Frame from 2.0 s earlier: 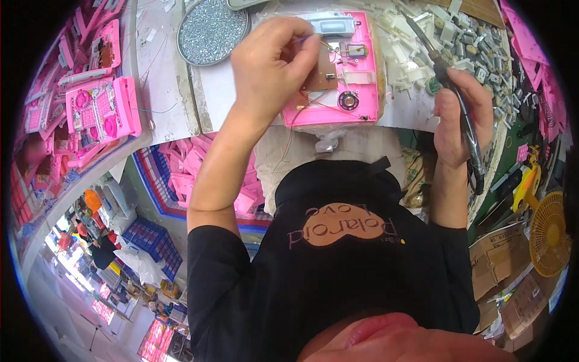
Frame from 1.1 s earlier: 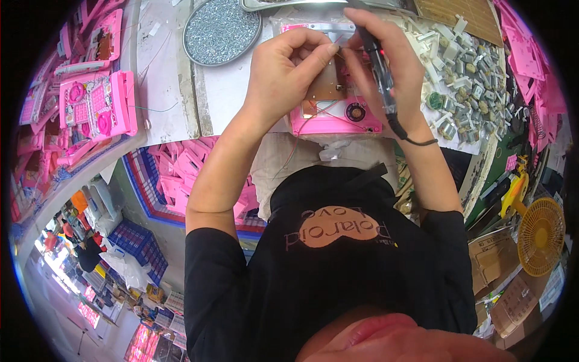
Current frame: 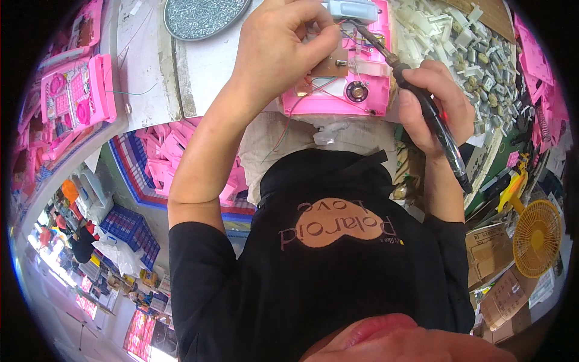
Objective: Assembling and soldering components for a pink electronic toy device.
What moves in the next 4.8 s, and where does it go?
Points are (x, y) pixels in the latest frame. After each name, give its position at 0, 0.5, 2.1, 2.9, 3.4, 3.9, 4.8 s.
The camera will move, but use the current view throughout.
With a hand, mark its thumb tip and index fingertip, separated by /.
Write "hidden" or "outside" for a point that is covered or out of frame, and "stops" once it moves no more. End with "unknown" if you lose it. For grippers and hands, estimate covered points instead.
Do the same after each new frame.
black soldering iron: (422, 101) (417, 96) (423, 97) (420, 91) (421, 93) (440, 109) (476, 116)
left hand: (335, 29)/(323, 32) (333, 25)/(324, 28) (331, 25)/(320, 27) (329, 24)/(320, 24) (329, 22)/(319, 24) (327, 22)/(319, 23) (364, 64)/(363, 56)
right hand: (396, 90)/(407, 69) (390, 84)/(400, 66) (402, 86)/(404, 68) (396, 75)/(393, 61) (398, 79)/(400, 64) (419, 97)/(429, 77) (458, 103)/(471, 86)

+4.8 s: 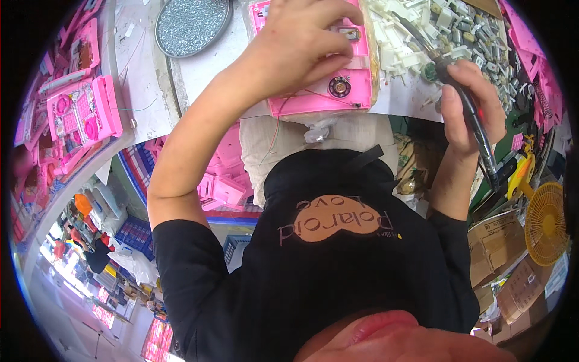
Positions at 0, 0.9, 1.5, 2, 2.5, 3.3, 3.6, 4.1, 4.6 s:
black soldering iron: (461, 95) (457, 93) (433, 109) (426, 108) (431, 107) (441, 108) (432, 111) (424, 113) (427, 109)
left hand: (342, 60)/(339, 52) (333, 62)/(338, 55) (328, 71)/(332, 65) (329, 71)/(331, 65) (330, 73)/(331, 66) (331, 78)/(337, 73) (335, 78)/(334, 75) stops
right hand: (442, 84)/(451, 64) (435, 79)/(443, 59) (418, 108)/(410, 88) (408, 107)/(398, 90) (417, 107)/(409, 88) (428, 108)/(421, 85) (421, 113)/(414, 94) (408, 112)/(400, 94) (407, 102)/(402, 85)

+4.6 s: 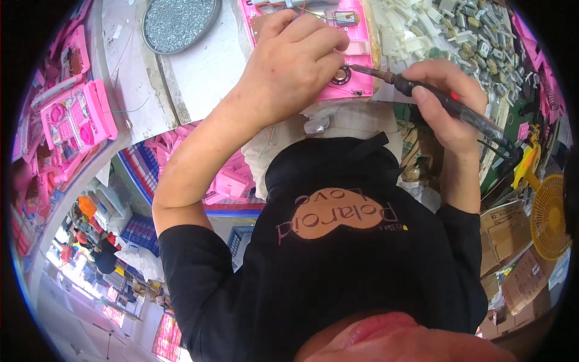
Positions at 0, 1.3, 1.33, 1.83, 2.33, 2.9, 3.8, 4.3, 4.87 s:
left hand: (331, 67)/(331, 62) (303, 71)/(326, 57) (305, 71)/(328, 56) (310, 50)/(328, 35) (332, 29)/(334, 18) (343, 31)/(338, 19) (331, 0)/outside (341, 1)/outside (407, 29)/outside
right hand: (413, 89)/(406, 71) (534, 121)/(529, 101) (526, 112)/(522, 93) (349, 20)/(371, 19) (359, 19)/(377, 21) (368, 18)/(376, 25) unknown

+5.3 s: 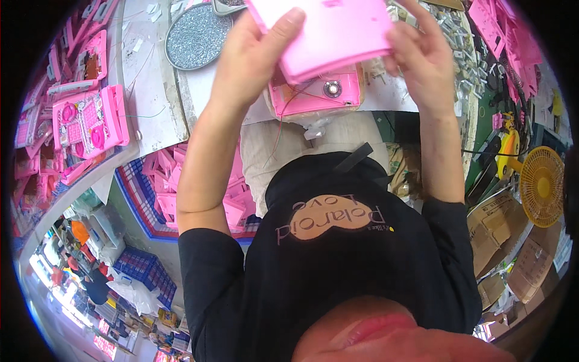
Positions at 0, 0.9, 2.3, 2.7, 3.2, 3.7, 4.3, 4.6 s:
pink plastic back cover: (327, 29) (337, 51) (309, 61) stops
left hand: (299, 14)/(305, 21) (330, 63)/(304, 20) (189, 46)/(185, 46) (183, 38)/(180, 43) (182, 30)/(175, 41) (262, 44)/(253, 50) (278, 34)/(260, 37) (347, 60)/(333, 52)
right hand: (392, 36)/(379, 9) (379, 81)/(383, 51) (294, 29)/(298, 21) (203, 19)/(207, 14) (334, 7)/(338, 4) (342, 12)/(339, 9) (361, 12)/(359, 5) (389, 14)/(384, 8)

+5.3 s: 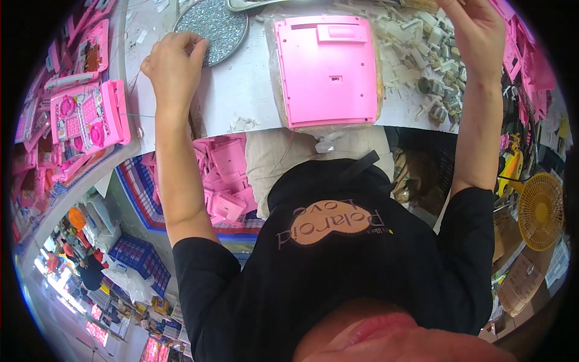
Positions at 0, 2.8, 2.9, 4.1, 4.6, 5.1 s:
dark grey electric screwdriver: hidden (484, 104) (481, 105) (479, 164) (472, 151) (464, 83)
left hand: (205, 42)/(197, 42) (337, 95)/(336, 87) (336, 94)/(336, 86) (329, 89)/(330, 80) (333, 88)/(341, 75) (335, 91)/(333, 85)
right hand: outside (491, 122)/(434, 32) (487, 124)/(432, 36) (410, 153)/(425, 127) (381, 121)/(400, 114) (382, 69)/(400, 61)

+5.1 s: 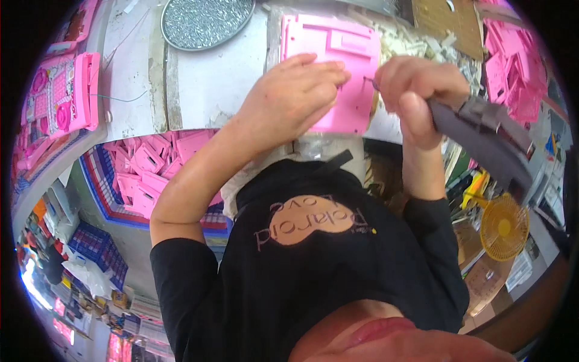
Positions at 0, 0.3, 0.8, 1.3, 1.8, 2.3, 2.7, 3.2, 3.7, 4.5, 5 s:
dark grey electric screwdriver: (470, 129) (505, 107) (471, 28) (471, 83) outside outside outside (423, 89) (390, 100) (364, 141) (381, 217)
left hand: (332, 98)/(330, 93) (329, 100)/(325, 97) (333, 103)/(323, 103) (311, 83)/(309, 76) (291, 74)/(282, 70) (310, 89)/(307, 88) (311, 88)/(307, 86) (297, 83)/(287, 78) (210, 11)/(202, 16) (274, 98)/(277, 93) (287, 112)/(288, 109)
right hand: (398, 96)/(415, 92) (442, 73)/(449, 72) (421, 16)/(421, 20) (495, 147)/(469, 64) outside outside (297, 5)/(306, 2) (409, 120)/(336, 42) (346, 97)/(295, 62) (311, 140)/(293, 95) (370, 214)/(326, 170)

